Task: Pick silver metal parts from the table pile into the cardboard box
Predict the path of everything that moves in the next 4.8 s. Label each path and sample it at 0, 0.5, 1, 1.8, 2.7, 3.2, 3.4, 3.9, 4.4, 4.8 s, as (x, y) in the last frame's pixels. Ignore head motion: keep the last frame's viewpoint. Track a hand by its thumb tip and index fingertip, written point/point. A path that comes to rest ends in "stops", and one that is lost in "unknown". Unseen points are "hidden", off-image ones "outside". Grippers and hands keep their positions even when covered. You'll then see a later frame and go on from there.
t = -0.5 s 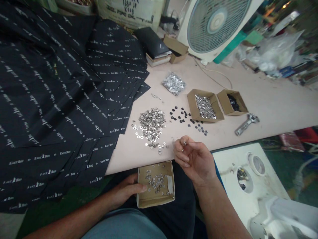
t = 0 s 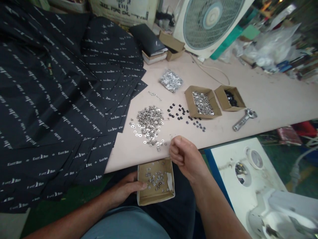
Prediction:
small silver metal part: hidden (161, 143) (176, 143) (177, 140) hidden hidden hidden hidden hidden hidden
small silver metal part: hidden hidden hidden hidden hidden (152, 144) (153, 144) (172, 139) hidden hidden
right hand: (174, 139)/(173, 147) (162, 147)/(163, 148) (175, 138)/(173, 142) (181, 138)/(176, 138) (171, 137)/(171, 137) (156, 147)/(153, 146) (156, 146)/(153, 146) (173, 138)/(174, 136) (153, 143)/(149, 144) (154, 140)/(152, 142)

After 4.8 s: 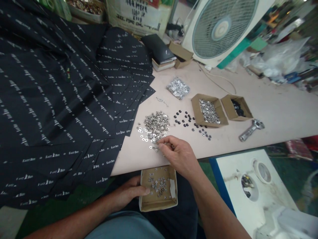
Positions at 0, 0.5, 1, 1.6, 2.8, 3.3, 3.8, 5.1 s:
right hand: (160, 146)/(158, 148) (169, 146)/(167, 146) (160, 153)/(157, 153) (158, 149)/(156, 148) unknown

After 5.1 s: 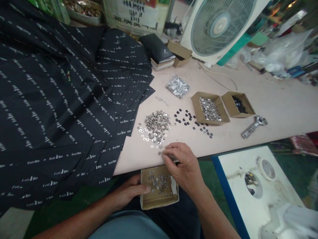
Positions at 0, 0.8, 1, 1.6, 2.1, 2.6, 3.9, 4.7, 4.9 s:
right hand: (166, 154)/(163, 155) (177, 149)/(174, 146) (176, 146)/(172, 141) (163, 142)/(153, 140) (151, 140)/(142, 143) (162, 169)/(153, 172) (167, 148)/(165, 143) (164, 151)/(162, 149) (163, 150)/(161, 152)

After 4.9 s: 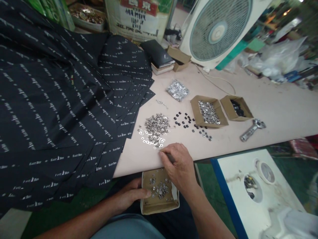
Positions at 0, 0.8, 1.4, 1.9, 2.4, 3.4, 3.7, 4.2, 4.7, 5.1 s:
small silver metal part: hidden hidden hidden (160, 147) (180, 143) hidden hidden hidden hidden hidden
small silver metal part: hidden hidden hidden hidden hidden hidden hidden (166, 146) (166, 147) (184, 145)
right hand: (163, 152)/(161, 154) (160, 148)/(156, 148) (176, 144)/(174, 143) (164, 149)/(161, 149) (182, 143)/(181, 141) (165, 147)/(163, 145) (169, 150)/(165, 147) (168, 149)/(166, 149) (169, 149)/(167, 150) (185, 142)/(185, 143)

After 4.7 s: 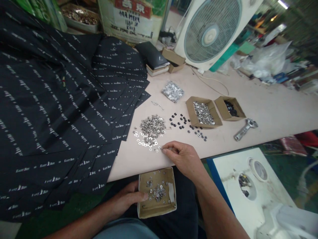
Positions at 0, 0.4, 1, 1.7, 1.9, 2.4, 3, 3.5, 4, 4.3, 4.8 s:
small silver metal part: (162, 148) (180, 146) (162, 150) hidden hidden hidden hidden hidden hidden hidden hidden
small silver metal part: hidden hidden hidden hidden (158, 141) (173, 144) hidden hidden hidden hidden hidden
right hand: (165, 150)/(163, 151) (180, 143)/(181, 144) (165, 152)/(163, 153) (174, 144)/(173, 141) (159, 145)/(159, 145) (172, 141)/(173, 142) (155, 147)/(152, 145) (161, 147)/(159, 148) (163, 148)/(162, 148) (163, 145)/(163, 148) (174, 136)/(171, 139)

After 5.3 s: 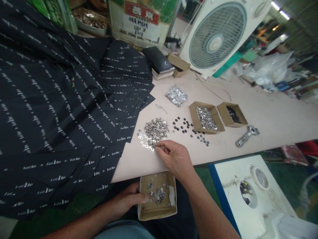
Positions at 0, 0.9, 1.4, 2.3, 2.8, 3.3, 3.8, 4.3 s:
small silver metal part: hidden hidden hidden hidden (155, 149) (177, 152) hidden hidden
right hand: (158, 148)/(156, 149) (153, 147)/(150, 146) (163, 152)/(161, 152) (176, 144)/(173, 148) (158, 152)/(155, 152) (179, 146)/(177, 144) (163, 150)/(160, 150) (163, 149)/(162, 150)

